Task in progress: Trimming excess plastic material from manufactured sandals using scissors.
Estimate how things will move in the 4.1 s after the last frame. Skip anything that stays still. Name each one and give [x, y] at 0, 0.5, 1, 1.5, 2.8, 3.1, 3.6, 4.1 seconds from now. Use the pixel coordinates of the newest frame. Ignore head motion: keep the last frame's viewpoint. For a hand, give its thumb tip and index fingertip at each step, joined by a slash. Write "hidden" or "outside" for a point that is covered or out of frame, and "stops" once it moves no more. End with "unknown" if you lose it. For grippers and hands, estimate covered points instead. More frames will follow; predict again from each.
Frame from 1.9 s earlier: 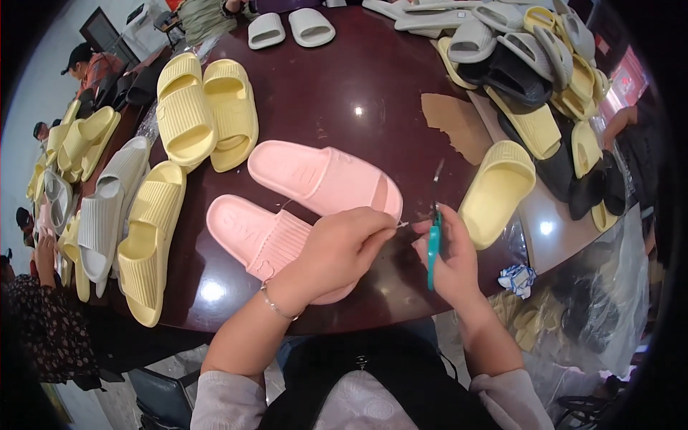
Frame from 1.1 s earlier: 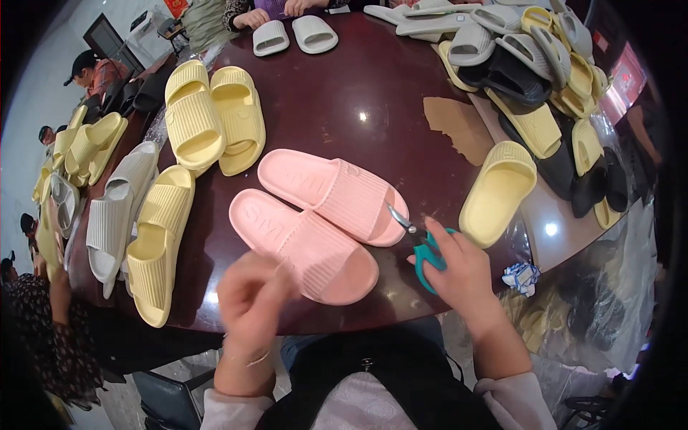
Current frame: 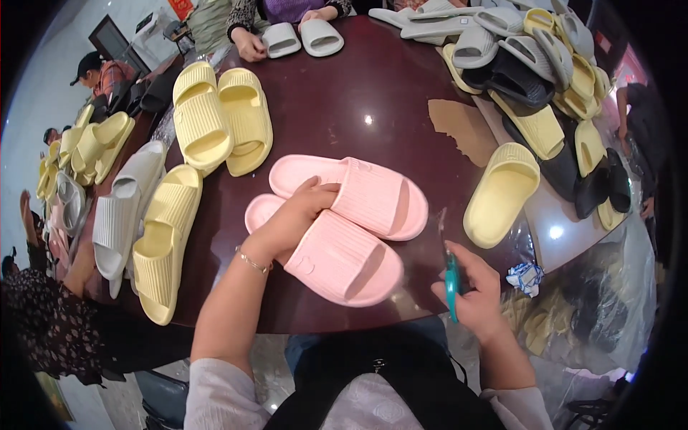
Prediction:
teal-handled scissors: [449, 269] [403, 227] [397, 224] [367, 278] [369, 293] [489, 295] [531, 262] [505, 271]
pink sandal: [353, 195] [333, 183] [313, 172] [293, 160] [293, 161] [285, 163] [297, 163] [241, 137]
pink sandal: [328, 253] [302, 241] [276, 229] [251, 216] [256, 214] [237, 230] [247, 229] [212, 249]
blue-bordered sticker: hidden hidden [378, 237] [333, 291] [341, 295] [465, 295] [514, 272] hidden
blue-bordered sticker: hidden hidden hidden [328, 268] [345, 295] [467, 295] [515, 272] hidden
right hand: [436, 285]/[448, 243] [385, 246]/[402, 209] [386, 237]/[402, 203] [355, 290]/[363, 248] [358, 300]/[365, 263] [485, 302]/[490, 269] [530, 275]/[542, 255] [497, 272]/[514, 238]

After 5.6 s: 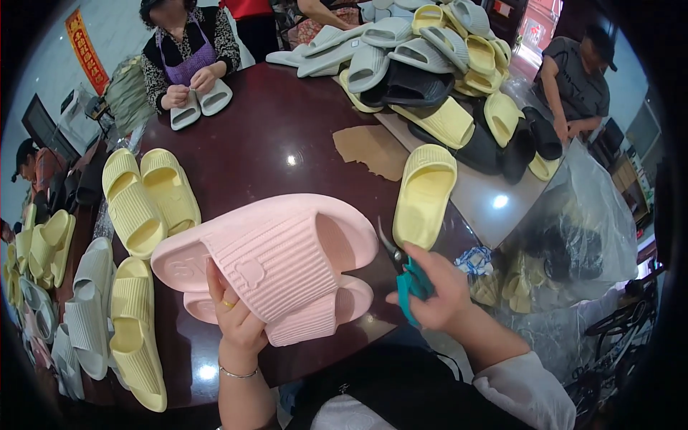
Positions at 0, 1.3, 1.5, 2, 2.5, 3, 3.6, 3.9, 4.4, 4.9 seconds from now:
teal-handled scissors: [404, 273] [412, 300] [413, 301] [429, 284] [424, 276] [384, 264] [330, 317] [380, 270] [378, 251] [408, 240]
pink sandal: [301, 318] [312, 323] [312, 323] [318, 325] [314, 322] [243, 248] [171, 240] [219, 242] [283, 255] [285, 263]
pink sandal: [267, 249] [254, 267] [254, 267] [268, 269] [277, 260] [299, 290] [245, 256] [294, 278] [316, 310] [324, 305]
left hand: [278, 299]/[279, 287] [204, 311]/[217, 267] [204, 310]/[219, 266] [247, 306]/[238, 270] [287, 307]/[284, 295] [269, 285]/[259, 279] [217, 271]/[190, 255] [250, 278]/[229, 265] [278, 298]/[263, 273] [270, 295]/[248, 260]
right hand: [391, 299]/[404, 246] [420, 323]/[407, 280] [423, 324]/[409, 282] [415, 316]/[422, 257] [401, 316]/[413, 259] [366, 288]/[377, 253] [318, 341]/[323, 284] [355, 282]/[364, 244] [365, 271]/[374, 239] [389, 258]/[394, 230]

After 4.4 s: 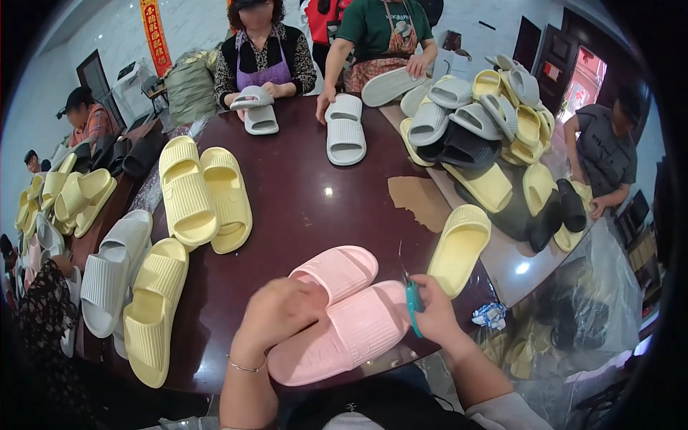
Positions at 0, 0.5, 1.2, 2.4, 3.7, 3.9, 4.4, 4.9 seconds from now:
teal-handled scissors: [411, 292] [439, 288] [448, 296] [429, 334] [358, 330] [330, 327] [299, 310] [253, 304]
pink sandal: [328, 277] [325, 286] [273, 230] [282, 246] [250, 288] [248, 290] [237, 287] [206, 285]
pink sandal: [344, 333] [349, 332] [354, 277] [347, 301] [256, 348] [252, 353] [230, 347] [194, 343]
nested pair of grey sandals: [113, 272] [113, 272] [113, 272] [113, 272] [113, 272] [113, 272] [113, 295] [113, 318]
left hand: [314, 315]/[306, 290] [303, 311]/[290, 275] [295, 271]/[272, 251] [325, 316]/[269, 270] [245, 370]/[227, 343] [212, 372]/[195, 352] [117, 352]/[111, 338] [122, 374]/[114, 365]
right hand: [396, 308]/[409, 281] [420, 300]/[428, 277] [437, 292]/[440, 279] [408, 343]/[416, 304] [339, 345]/[342, 315] [314, 337]/[315, 306] [283, 322]/[285, 290] [238, 315]/[240, 286]

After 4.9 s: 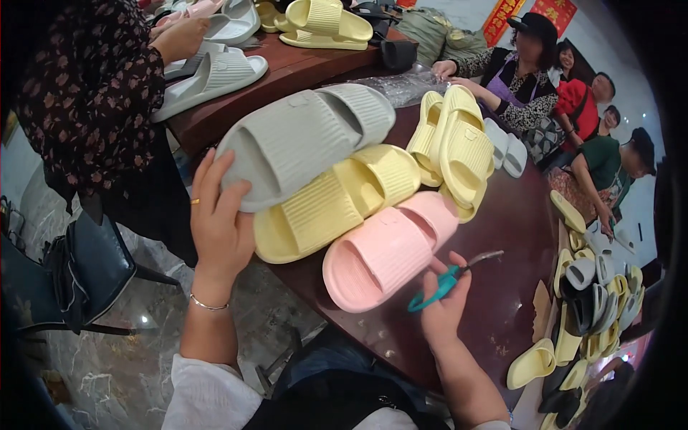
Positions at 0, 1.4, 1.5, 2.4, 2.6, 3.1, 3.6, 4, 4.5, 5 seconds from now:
teal-handled scissors: [449, 279] [455, 355] [456, 360] [461, 355] [471, 359] [506, 371] [551, 348] [545, 341] [539, 378] [538, 365]
pink sandal: [421, 224] [388, 203] stops
pink sandal: [376, 261] [343, 222] stops
yellow sandal: [531, 363] [531, 363] [531, 363] [531, 363] [531, 363] [531, 363] [531, 363] [497, 338] [488, 348] [477, 323]
yellow sandal: [568, 339] [568, 339] [568, 339] [568, 339] [568, 339] [568, 339] [568, 343] [557, 336] [540, 322] [540, 322]
nested pair of grey sandals: [303, 145] [256, 115] [253, 115] [288, 102] [298, 102] [441, 166] [441, 166] hidden hidden hidden
black sandal: hidden hidden hidden [555, 371] [555, 371] [555, 371] [555, 371] [553, 385] [550, 379] [545, 360]
left hand: [235, 202]/[243, 187] [205, 165]/[181, 138] [203, 160]/[179, 133] [216, 137]/[202, 113] [205, 125]/[191, 103] [446, 319]/[469, 311] [452, 358]/[468, 352] [481, 361]/[501, 353] [453, 361]/[472, 362] [427, 281]/[446, 285]
right hand: [427, 274]/[448, 255] [435, 361]/[448, 334] [438, 365]/[451, 340] [444, 367]/[469, 336] [457, 369]/[482, 343] [496, 375]/[517, 360] [545, 350]/[560, 346] [536, 344]/[558, 334] [529, 377]/[545, 367] [532, 365]/[543, 359]

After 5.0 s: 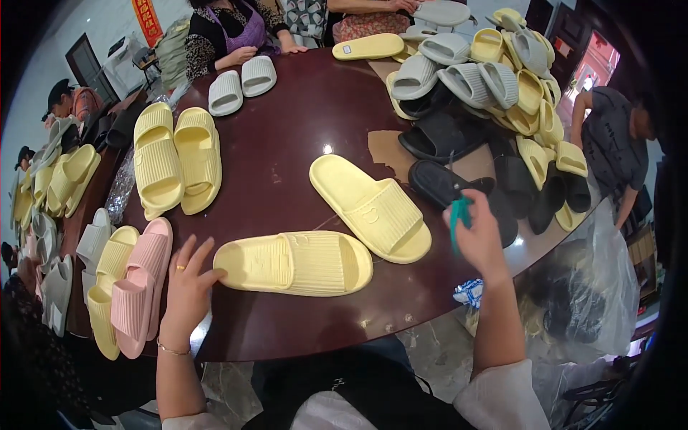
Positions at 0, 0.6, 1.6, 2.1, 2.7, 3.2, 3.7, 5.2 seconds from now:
teal-handled scissors: [459, 209] [423, 221] [323, 323] [369, 243] [370, 273] [351, 275] [350, 281] [344, 228]
yellow sandal: [294, 263] [292, 282] [305, 282] [330, 257] [316, 262] [316, 262] [316, 262] [302, 273]
yellow sandal: [371, 209] [355, 208] [296, 217] [266, 277] [261, 284] stops
thin plastic string: hidden [318, 228] [284, 257] [306, 273] [301, 276] [296, 265] hidden hidden
left hand: [208, 282]/[221, 271] [310, 321]/[325, 292] [274, 271]/[271, 270] [291, 282]/[283, 280] [290, 277]/[296, 274] [278, 273]/[277, 272] unknown
right hand: [449, 217]/[461, 196] [419, 216]/[417, 209] [321, 342]/[319, 300] [365, 263]/[371, 227] [365, 295]/[378, 249] [358, 298]/[362, 256] [361, 303]/[356, 263] [355, 241]/[347, 208]

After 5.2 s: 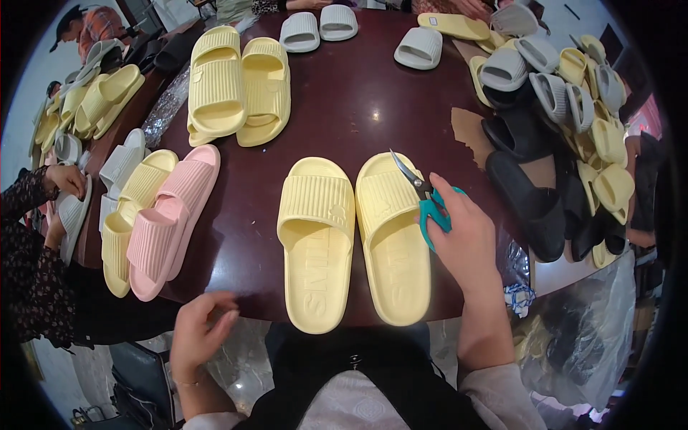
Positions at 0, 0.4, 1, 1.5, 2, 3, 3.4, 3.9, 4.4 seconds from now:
teal-handled scissors: [427, 199] [497, 205] [430, 208] [422, 219] [419, 229] [380, 234] [369, 251] [384, 217] [390, 243]
yellow sandal: [393, 239] [434, 244] [282, 238] [295, 230] [335, 180] [320, 172] [310, 188] [311, 156] [300, 176]
yellow sandal: [316, 243] [360, 244] [380, 241] [364, 244] [249, 201] [238, 199] [236, 222] [246, 197] [245, 207]
blue-bordered sticker: hidden hidden hidden hidden [355, 250] [352, 252] [345, 264] [355, 233] [352, 248]
blue-bordered sticker: hidden hidden hidden hidden [297, 294] [292, 297] [285, 311] [302, 284] [291, 291]
left hand: [235, 317]/[232, 292] [332, 281]/[320, 228] [260, 252]/[234, 213] [345, 230]/[333, 185] [276, 179]/[312, 143] [260, 190]/[295, 169] [251, 208]/[293, 178] [252, 182]/[297, 159] [240, 188]/[281, 156]
right hand: [433, 216]/[436, 178] [470, 211]/[492, 178] [416, 219]/[434, 185] [408, 232]/[424, 199] [399, 244]/[418, 203] [364, 248]/[380, 215] [357, 264]/[373, 233] [362, 234]/[385, 199] [362, 253]/[384, 221]

